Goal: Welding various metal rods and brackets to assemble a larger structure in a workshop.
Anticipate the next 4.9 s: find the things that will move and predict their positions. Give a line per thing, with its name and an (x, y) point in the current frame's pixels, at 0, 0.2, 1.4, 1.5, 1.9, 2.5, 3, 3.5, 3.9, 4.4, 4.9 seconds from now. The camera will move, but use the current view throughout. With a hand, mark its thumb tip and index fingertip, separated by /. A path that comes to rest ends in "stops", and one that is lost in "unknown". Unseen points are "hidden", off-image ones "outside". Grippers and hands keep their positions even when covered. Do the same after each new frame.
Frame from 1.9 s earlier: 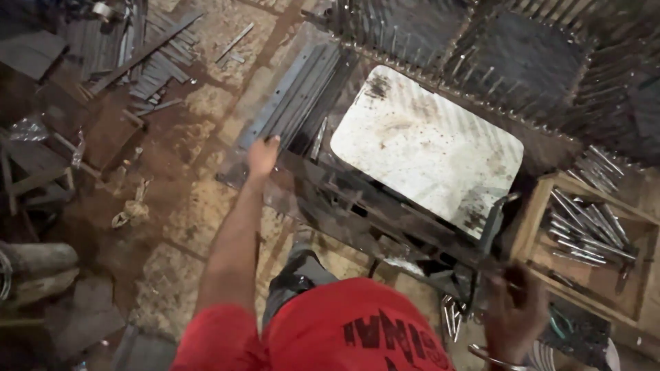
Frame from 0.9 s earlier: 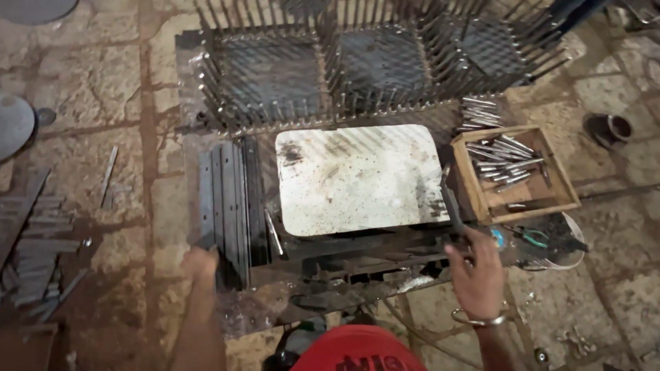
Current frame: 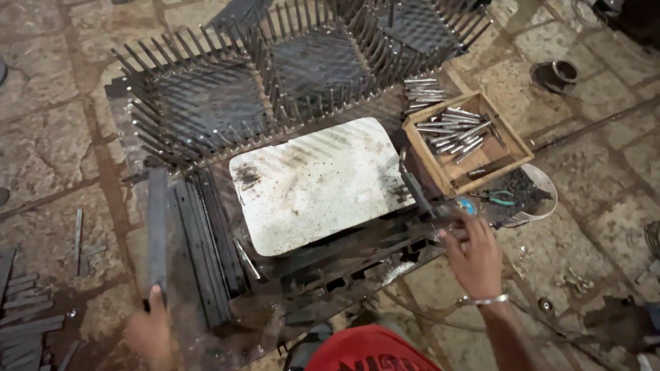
flat steel bar with slotted holes: (157, 235) (198, 223) (412, 203) (406, 205) (383, 210) (348, 213) (338, 217) (346, 236) (346, 234) (349, 231) (352, 236)
left hand: (160, 288)/(153, 318) (189, 283)/(168, 298) (318, 244)/(316, 246) (304, 248)/(304, 249) (277, 251)/(279, 252) (259, 239)/(259, 238) (278, 244)/(271, 235) (291, 270)/(282, 270) (294, 269)/(287, 274) (304, 267)/(296, 267) (302, 266)/(295, 267)
right hand: (442, 231)/(456, 209) (443, 213)/(457, 187) (495, 162)/(494, 161) (489, 165)/(487, 162) (467, 170)/(458, 165) (434, 183)/(427, 179) (403, 198)/(395, 190) (405, 217)/(405, 215) (406, 212)/(406, 212) (412, 211)/(412, 210) (417, 201)/(439, 199)

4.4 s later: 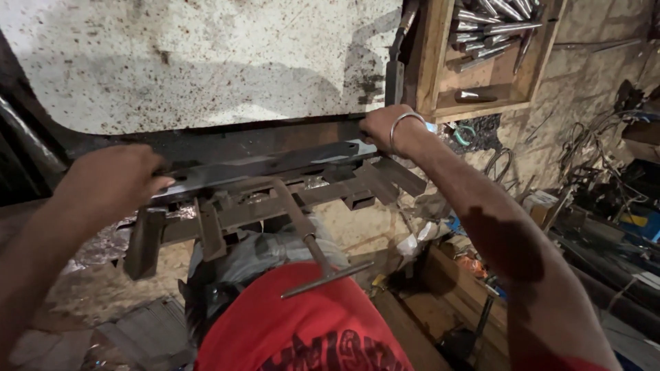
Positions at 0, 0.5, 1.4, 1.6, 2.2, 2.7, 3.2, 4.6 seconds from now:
flat steel bar with slotted holes: (270, 166) (268, 162) (276, 160) (273, 162) (274, 166) (273, 166) (275, 165) (281, 151)
left hand: (168, 186)/(152, 175) (164, 183)/(150, 173) (173, 184)/(163, 171) (177, 182)/(170, 168) (150, 188)/(137, 183) (158, 176)/(134, 187) (169, 186)/(133, 203) (269, 168)/(252, 161)
right hand: (372, 140)/(371, 135) (382, 118)/(409, 126) (368, 138)/(370, 130) (368, 141)/(371, 133) (370, 140)/(375, 134) (379, 144)/(375, 139) (383, 145)/(383, 141) (430, 201)/(438, 182)

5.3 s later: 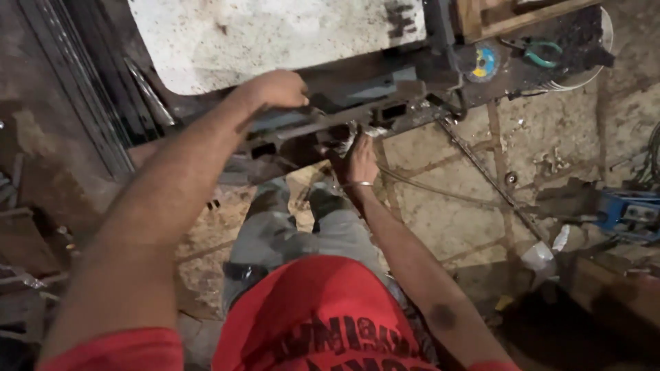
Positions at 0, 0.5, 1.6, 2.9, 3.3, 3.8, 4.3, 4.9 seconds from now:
flat steel bar with slotted holes: (315, 103) (333, 98) (320, 96) (326, 96) (325, 93) (301, 112) (295, 111) (314, 108)
T-handle clamp screw: (353, 136) (353, 136) (353, 136) (353, 136) (315, 136) (309, 123) (308, 116) (312, 107)
left hand: (304, 104)/(297, 100) (309, 94)/(311, 94) (301, 96)/(307, 93) (306, 97)/(309, 95) (310, 98)/(309, 96) (309, 98)/(305, 95) (308, 102)/(305, 97) (310, 103)/(311, 100)
right hand: (324, 149)/(362, 124) (318, 141)/(362, 125) (293, 114)/(320, 93) (223, 237)/(244, 172) (306, 141)/(315, 124) (319, 141)/(292, 97) (336, 143)/(335, 135) (331, 166)/(315, 129)

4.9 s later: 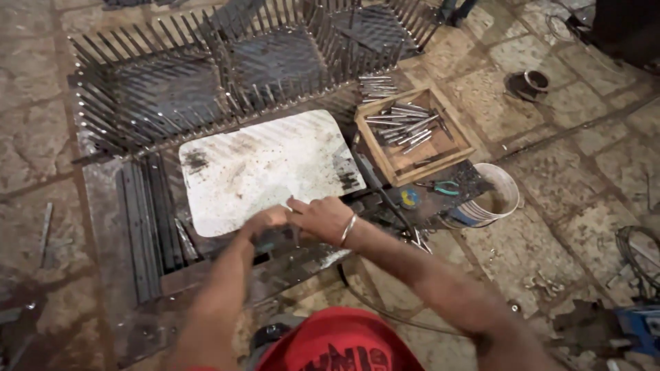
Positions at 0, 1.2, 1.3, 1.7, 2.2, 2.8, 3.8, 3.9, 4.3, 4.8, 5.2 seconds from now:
short shiny steel rod: hidden hidden hidden hidden hidden hidden hidden hidden (420, 127) (409, 160) (379, 192)
left hand: (295, 225)/(297, 225) (309, 211)/(299, 206) (306, 218)/(291, 222) (305, 193)/(288, 208) (297, 194)/(284, 216) (302, 186)/(291, 209) (407, 249)/(387, 241) (405, 258)/(388, 249) (392, 273)/(373, 269) (395, 203)/(379, 198) (397, 204)/(378, 194)
right hand: (301, 237)/(289, 214) (411, 236)/(407, 215) (419, 230)/(409, 211) (455, 224)/(446, 209) (456, 225)/(443, 212) (469, 216)/(455, 203) (429, 138)/(429, 125) (425, 131)/(422, 117) (428, 136)/(430, 127) (420, 158)/(412, 153) (387, 198)/(386, 191)

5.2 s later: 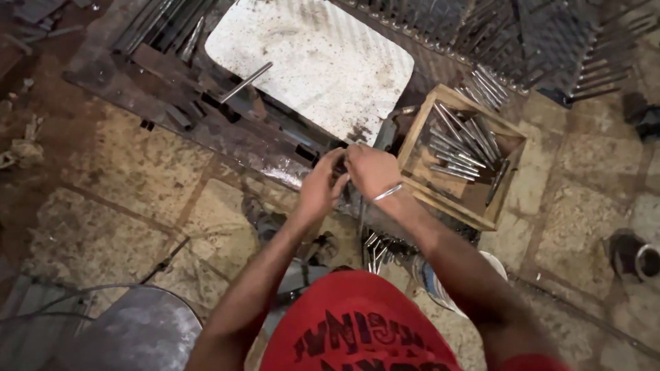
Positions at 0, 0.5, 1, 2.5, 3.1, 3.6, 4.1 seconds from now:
short shiny steel rod: (346, 150) (347, 159) (340, 160) (346, 159) hidden hidden (333, 156)
right hand: (348, 163)/(355, 157) (356, 167)/(363, 154) (321, 202)/(316, 190) (384, 200)/(385, 189) (348, 167)/(345, 150) (341, 182)/(359, 140) (437, 198)/(449, 191)

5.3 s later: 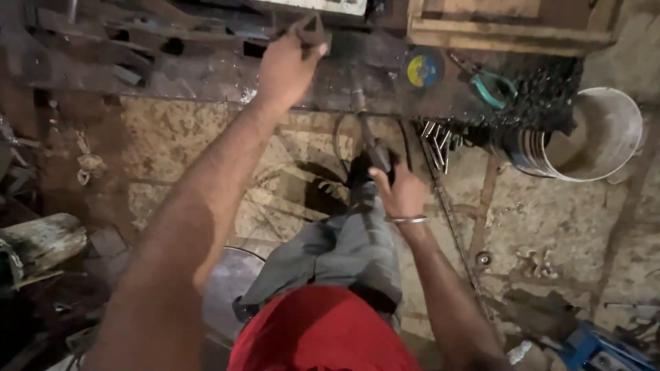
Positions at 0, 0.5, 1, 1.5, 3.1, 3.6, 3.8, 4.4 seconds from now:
welding torch with black cable: (378, 157) (354, 132) (348, 128) (343, 129) (438, 196) hidden hidden hidden
left hand: (324, 47)/(308, 24) (324, 45)/(308, 32) (325, 45)/(312, 27) (325, 47)/(313, 12) (318, 120)/(289, 87) (335, 242)/(348, 208) (333, 200)/(330, 180) (318, 186)/(326, 167)
right hand: (373, 169)/(395, 156) (349, 148)/(376, 133) (341, 141)/(369, 135) (334, 141)/(357, 141) (420, 210)/(422, 197) (423, 173)/(395, 177) (347, 117)/(344, 140) outside

